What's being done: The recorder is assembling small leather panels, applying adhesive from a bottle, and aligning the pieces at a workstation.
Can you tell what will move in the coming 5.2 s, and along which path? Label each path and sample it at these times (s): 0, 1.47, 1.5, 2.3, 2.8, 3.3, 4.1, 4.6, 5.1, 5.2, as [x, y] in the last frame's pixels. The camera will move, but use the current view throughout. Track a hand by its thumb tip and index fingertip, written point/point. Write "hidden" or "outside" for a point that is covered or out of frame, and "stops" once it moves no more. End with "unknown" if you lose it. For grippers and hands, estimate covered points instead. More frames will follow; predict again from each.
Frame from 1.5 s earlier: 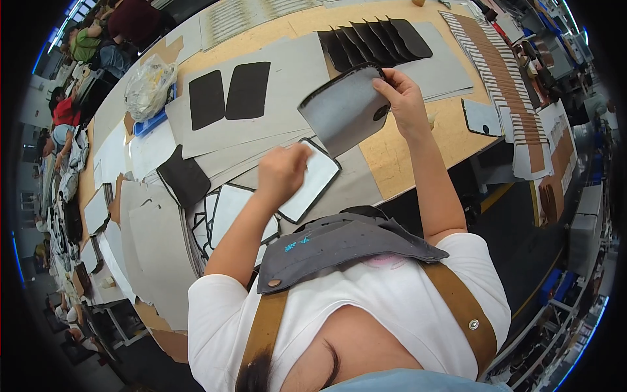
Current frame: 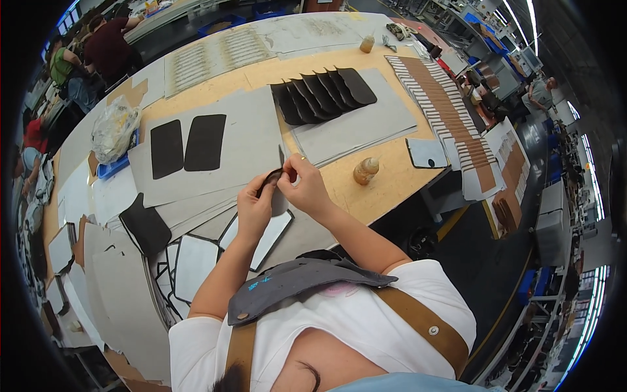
black leather panel with grey backing and a black dot: [278, 188] [294, 211] [294, 213] [321, 213] [314, 218] [316, 218] [310, 220] [288, 191] [284, 210] [284, 212]
white-backed leather panel with black border: [263, 233] [263, 233] [263, 233] [255, 229] [255, 229] [254, 225] [231, 250] stops
left hand: [274, 181]/[279, 174] [267, 196]/[266, 182] [271, 194]/[270, 182] [256, 231]/[242, 217] [244, 233]/[229, 214] [262, 235]/[257, 219] [281, 248]/[272, 237] [260, 189]/[262, 182] [271, 197]/[270, 189] [271, 198]/[270, 191]
right hand: [283, 176]/[288, 173] [290, 195]/[285, 188] [289, 197]/[284, 190] [349, 189]/[352, 179] [328, 217]/[324, 207] [375, 211]/[378, 213] [295, 204]/[291, 196] [303, 187]/[301, 173] [279, 189]/[278, 185] [280, 191]/[279, 187]

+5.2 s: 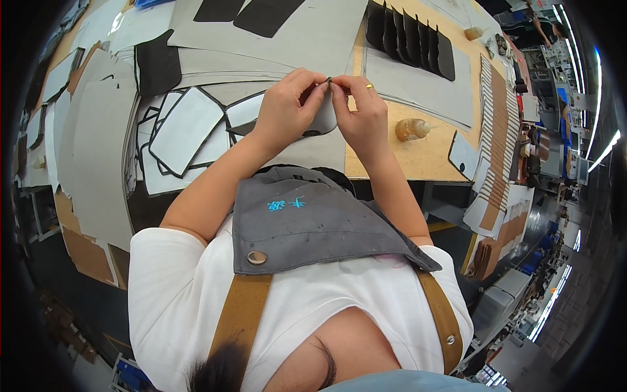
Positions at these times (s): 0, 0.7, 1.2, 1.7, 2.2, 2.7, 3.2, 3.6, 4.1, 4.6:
black leather panel with grey backing and a black dot: [324, 112] [322, 131] [322, 139] [313, 122] [377, 144] [375, 141] [340, 147] [314, 142] stops
white-backed leather panel with black border: [251, 118] [251, 118] [251, 118] [251, 118] [274, 115] [305, 129] [308, 156] stops
left hand: [321, 88]/[325, 81] [323, 98]/[319, 99] [327, 107]/[323, 111] [313, 82]/[313, 90] [287, 131]/[278, 116] [317, 167]/[330, 153] [302, 121]/[306, 108] [276, 121]/[276, 120] [276, 125]/[277, 116] [278, 126]/[282, 111]
right hand: [336, 88]/[338, 83] [343, 92]/[347, 92] [328, 104]/[334, 104] [361, 151]/[335, 134] [410, 140]/[407, 123] [400, 147]/[401, 139] [368, 144]/[365, 138] [339, 124]/[336, 128] stops

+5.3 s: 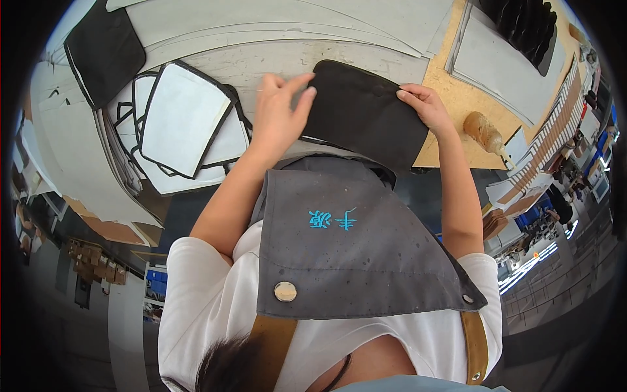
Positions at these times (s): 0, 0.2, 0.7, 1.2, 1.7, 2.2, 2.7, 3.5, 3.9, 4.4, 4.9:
left hand: [305, 94]/[307, 77] [315, 102]/[323, 80] [322, 97]/[336, 72] [338, 103]/[350, 74] [343, 106]/[356, 83] [344, 105]/[362, 81] [347, 101]/[368, 80] [371, 111]/[394, 95] [373, 108]/[396, 91] [377, 115]/[401, 97] [380, 117]/[400, 101]
right hand: [398, 93]/[394, 91] [397, 92]/[392, 93] [394, 92]/[389, 94] [390, 90]/[385, 93] [390, 95]/[386, 93] [402, 108]/[397, 105] [399, 100]/[397, 98] [407, 106]/[401, 112] [403, 103]/[398, 109] [403, 99]/[399, 107] [406, 93]/[397, 104]

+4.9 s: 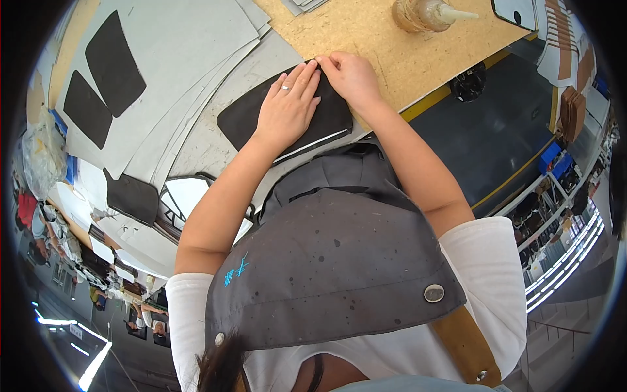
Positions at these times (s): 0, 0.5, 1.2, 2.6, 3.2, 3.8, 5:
left hand: [316, 99]/[318, 71] [312, 99]/[320, 73] [315, 92]/[315, 68] [228, 136]/[217, 118] [255, 151]/[247, 134] [239, 145]/[235, 127] [256, 118]/[249, 93]
right hand: [319, 58]/[332, 71] [330, 89]/[334, 96] [317, 91]/[323, 94] [348, 83]/[355, 91] [358, 83]/[364, 91] [353, 89]/[360, 97] [343, 101]/[350, 103]

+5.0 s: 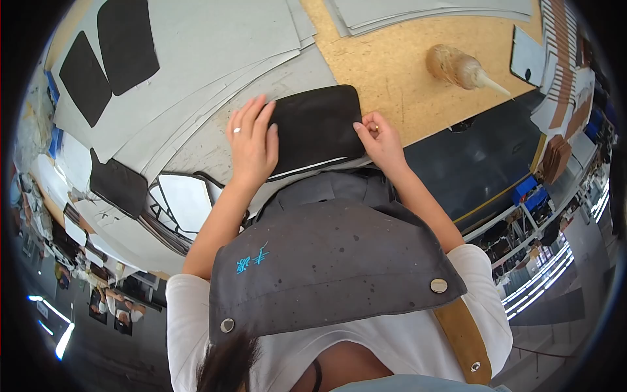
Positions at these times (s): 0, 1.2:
black leather panel with grey backing and a black dot: [309, 130] [276, 150]
white-backed leather panel with black border: [310, 168] [248, 151]
left hand: [273, 128]/[272, 101] [221, 150]/[209, 126]
right hand: [356, 125]/[363, 128] [302, 115]/[289, 111]

